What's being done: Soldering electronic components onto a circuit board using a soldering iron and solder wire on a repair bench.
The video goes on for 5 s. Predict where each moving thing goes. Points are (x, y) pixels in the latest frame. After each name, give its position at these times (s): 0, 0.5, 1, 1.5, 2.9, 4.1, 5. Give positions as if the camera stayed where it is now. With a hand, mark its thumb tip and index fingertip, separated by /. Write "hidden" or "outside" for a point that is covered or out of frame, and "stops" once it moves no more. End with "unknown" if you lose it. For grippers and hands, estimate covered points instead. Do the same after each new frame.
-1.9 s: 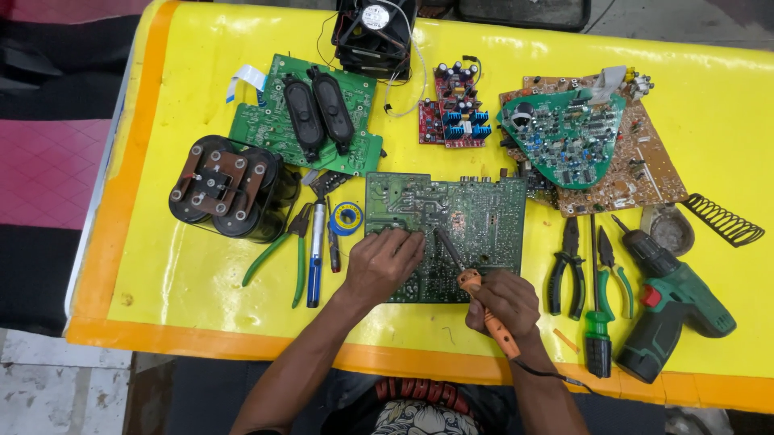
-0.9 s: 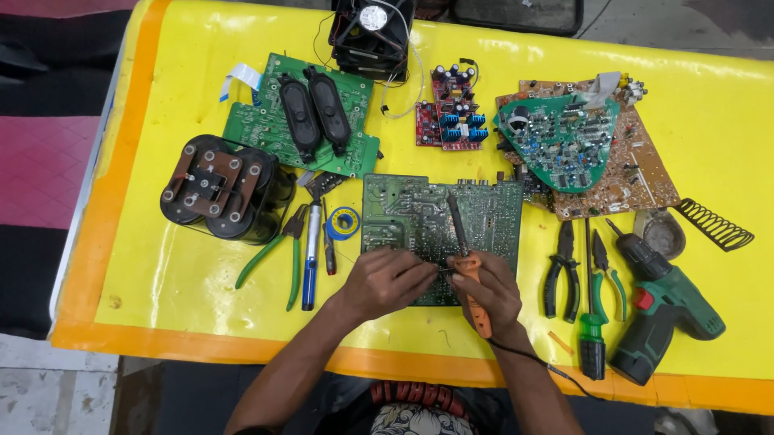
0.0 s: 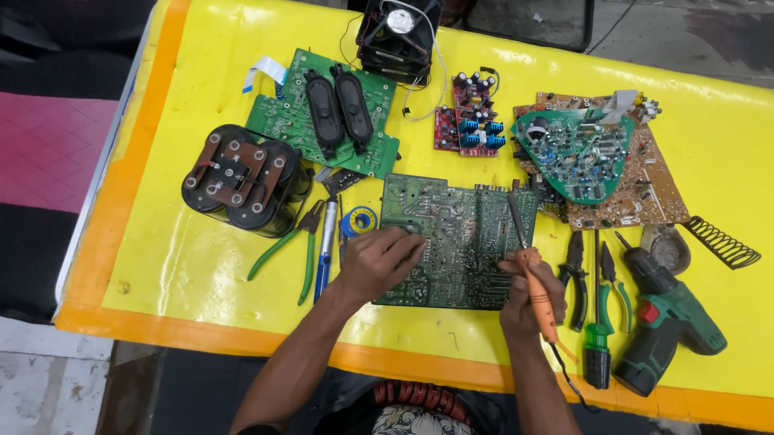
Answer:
orange-handled soldering iron: (530, 261) (508, 274) (494, 241) (479, 255) (472, 254) stops
short piece of solder wire: (428, 239) (422, 215) hidden hidden hidden hidden hidden
left hand: (424, 242)/(421, 240) (413, 215)/(411, 214) (413, 216)/(408, 218) stops
right hand: (519, 276)/(523, 264) (513, 294)/(513, 274) (501, 254)/(505, 240) (490, 264)/(490, 253) (481, 262)/(482, 253) stops

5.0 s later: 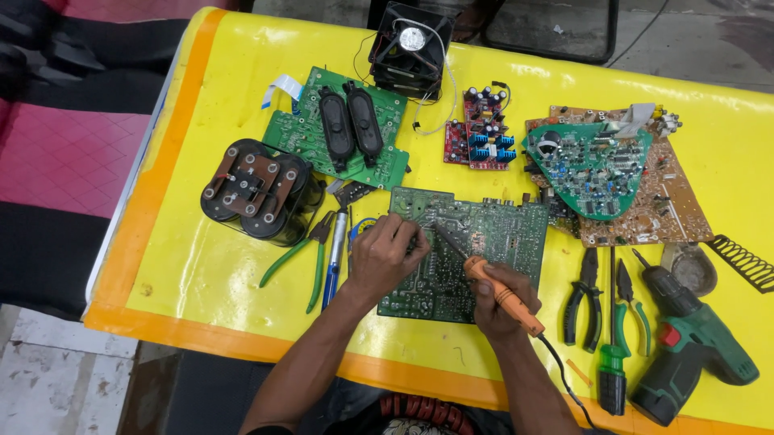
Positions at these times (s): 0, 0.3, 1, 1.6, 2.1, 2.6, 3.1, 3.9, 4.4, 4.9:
orange-handled soldering iron: (478, 268) (477, 267) (472, 267) (456, 280) (586, 252) (572, 251) (482, 252) (481, 252) (529, 241) (512, 266)
short piece of solder wire: hidden hidden hidden hidden hidden (428, 237) (451, 260) (457, 259) (451, 247) (435, 227)
left hand: (415, 229)/(411, 236) (415, 229)/(411, 235) (415, 230)/(413, 235) (415, 229)/(413, 235) (420, 228)/(416, 231) (424, 234)/(420, 240) (447, 263)/(445, 260) (454, 261)/(458, 255) (445, 249)/(446, 245) (428, 231)/(430, 227)
right hand: (489, 279)/(488, 268) (487, 277)/(487, 268) (477, 273)/(481, 268) (451, 285)/(451, 284) (620, 271)/(601, 244) (605, 285)/(596, 250) (461, 271)/(469, 262) (467, 268)/(475, 257) (506, 252)/(520, 245) (555, 282)/(515, 260)

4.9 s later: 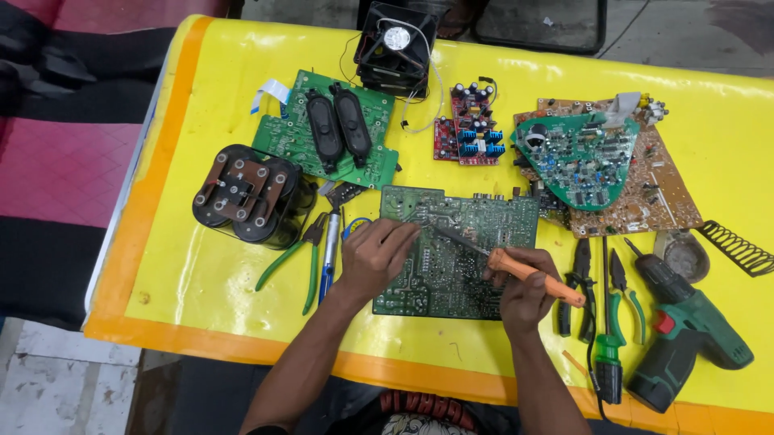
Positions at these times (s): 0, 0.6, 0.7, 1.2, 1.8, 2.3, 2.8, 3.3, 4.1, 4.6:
orange-handled soldering iron: (502, 261) (501, 259) (503, 260) (500, 260) (500, 260) (497, 260) (499, 260) (507, 254) (491, 260) (485, 265)
right hand: (544, 274)/(505, 254) (533, 265)/(508, 250) (534, 267)/(509, 252) (531, 265)/(508, 252) (531, 264)/(507, 251) (529, 263)/(503, 250) (531, 264)/(505, 251) (527, 263)/(514, 244) (510, 271)/(497, 254) (497, 273)/(489, 258)

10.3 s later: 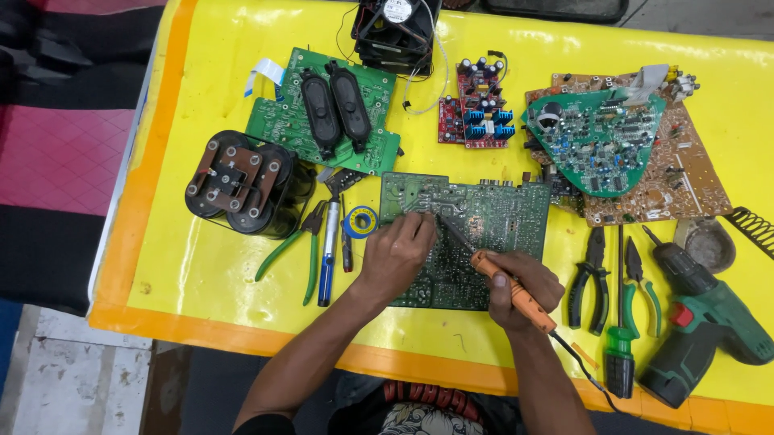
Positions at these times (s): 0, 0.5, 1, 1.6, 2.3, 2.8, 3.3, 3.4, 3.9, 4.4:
orange-handled soldering iron: (484, 262) (484, 262) (478, 246) (481, 248) (492, 245) (534, 239) (519, 276) (515, 282) (504, 288) (501, 289)
short piece of solder wire: hidden hidden (448, 256) (445, 263) (450, 255) (439, 245) (442, 237) stops
left hand: (427, 221)/(426, 221) (428, 221)/(427, 220) (446, 257)/(448, 254) (433, 256)/(436, 254) (439, 254)/(441, 252) (431, 248)/(431, 244) stops
right hand: (501, 268)/(488, 253) (503, 267)/(490, 250) (462, 259)/(461, 253) (468, 271)/(465, 266) (471, 261)/(479, 258) (517, 267)/(521, 246) (515, 294)/(524, 278) (521, 299)/(525, 285) (516, 302)/(514, 292) (514, 303)/(512, 293)

